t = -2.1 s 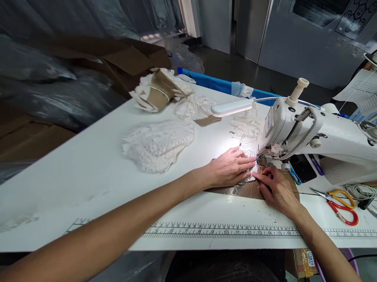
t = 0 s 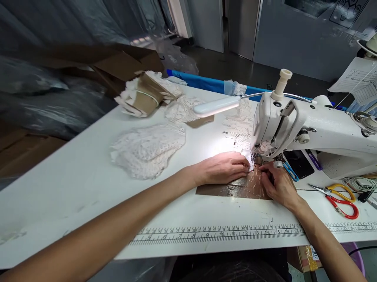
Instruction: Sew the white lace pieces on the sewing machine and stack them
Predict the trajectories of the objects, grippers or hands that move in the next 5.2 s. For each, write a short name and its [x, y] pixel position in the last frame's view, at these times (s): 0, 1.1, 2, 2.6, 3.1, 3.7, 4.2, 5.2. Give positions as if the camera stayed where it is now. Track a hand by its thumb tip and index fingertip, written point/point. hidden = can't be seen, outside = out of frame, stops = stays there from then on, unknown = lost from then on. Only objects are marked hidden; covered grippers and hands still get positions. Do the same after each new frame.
white lace piece: [243, 155] [243, 155] [242, 153] [242, 148] [241, 149] [242, 154] [241, 163] [244, 159]
blue thread snips: [290, 172] [290, 172] [293, 173] [258, 164] [256, 161] [252, 183] [268, 179] [295, 172]
left hand: [246, 170]/[246, 170] [249, 166]/[246, 167] [244, 162]/[248, 167] [249, 160]/[245, 154] [247, 161]/[247, 153] [249, 165]/[249, 157] [247, 154]/[245, 159] [244, 184]/[244, 185]
right hand: [263, 173]/[259, 171] [259, 177]/[250, 172] [287, 168]/[287, 173] [254, 163]/[260, 165] [251, 160]/[255, 160] [244, 184]/[250, 181] [276, 164]/[273, 162] [268, 166]/[263, 165]

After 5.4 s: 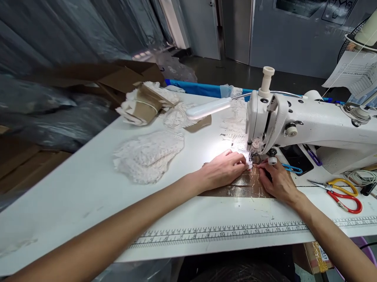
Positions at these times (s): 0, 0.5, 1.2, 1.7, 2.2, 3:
left hand: [243, 166]/[241, 170] [245, 166]/[245, 170] [245, 167]/[240, 172] [246, 167]/[242, 171] [244, 172]/[242, 173] [243, 173]/[242, 170]
right hand: [260, 170]/[255, 167] [258, 171]/[251, 166] [262, 166]/[255, 164] [259, 170]/[251, 167] [256, 175]/[248, 168] [255, 175]/[248, 164]

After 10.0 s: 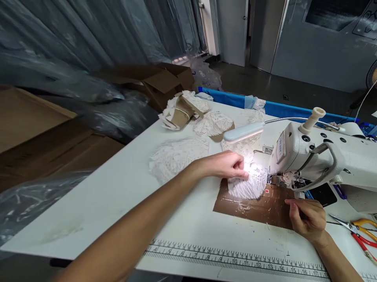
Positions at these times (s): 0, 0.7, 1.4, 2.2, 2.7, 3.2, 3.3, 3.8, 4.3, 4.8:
white lace piece: [247, 179] [258, 162] stops
white lace piece: hidden hidden [181, 166] [227, 193] [250, 229] [244, 210] [245, 208] [245, 207] [239, 204] [246, 205]
left hand: [245, 175]/[235, 175] [262, 152]/[264, 148] [184, 167]/[183, 160] [220, 178]/[219, 180] [258, 228]/[255, 224] [212, 166]/[216, 158] [202, 161]/[202, 147] [173, 168]/[182, 149] [201, 164]/[201, 148] [247, 168]/[250, 161]
right hand: [294, 202]/[285, 205] [296, 209]/[288, 213] [285, 232]/[279, 232] [289, 224]/[284, 230] [260, 243]/[253, 222] [265, 211]/[260, 203] [266, 212]/[261, 202] [266, 210]/[262, 199] [265, 212]/[263, 206] [268, 211]/[265, 206]

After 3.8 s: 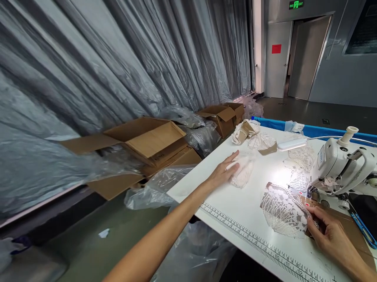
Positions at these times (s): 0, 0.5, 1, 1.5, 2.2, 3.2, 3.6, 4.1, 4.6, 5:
white lace piece: [299, 172] [299, 172] [299, 172] [304, 168] [304, 158] stops
white lace piece: [285, 211] [280, 205] [286, 208] [289, 206] [295, 200] [290, 199] stops
left hand: [240, 165]/[242, 156] [253, 169]/[252, 158] [287, 176]/[289, 172] [306, 174]/[306, 175] [299, 199]/[304, 199] [304, 206]/[301, 210] stops
right hand: [306, 217]/[300, 209] [305, 217]/[302, 215] [308, 218]/[304, 215] [316, 206]/[311, 216] [313, 214]/[312, 207] [318, 206]/[309, 200] [310, 210]/[303, 198] [315, 212]/[306, 198] [316, 221]/[303, 211] [316, 221]/[303, 211]

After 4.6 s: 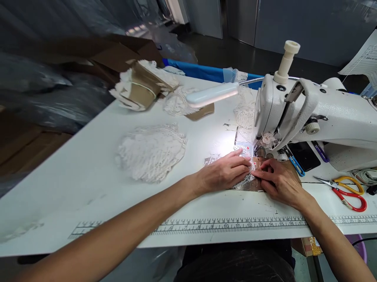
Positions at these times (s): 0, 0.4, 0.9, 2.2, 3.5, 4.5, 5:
white lace piece: [237, 168] [236, 168] [237, 168] [236, 167] [240, 158] stops
left hand: [248, 171]/[248, 174] [248, 171]/[248, 175] [249, 168]/[249, 168] [250, 171]/[249, 165] [249, 161]/[251, 159] stops
right hand: [262, 178]/[250, 173] [262, 177]/[250, 173] [261, 177]/[250, 171] [261, 178]/[251, 173] [260, 177]/[250, 167] [264, 173]/[254, 163] [261, 178]/[248, 167]

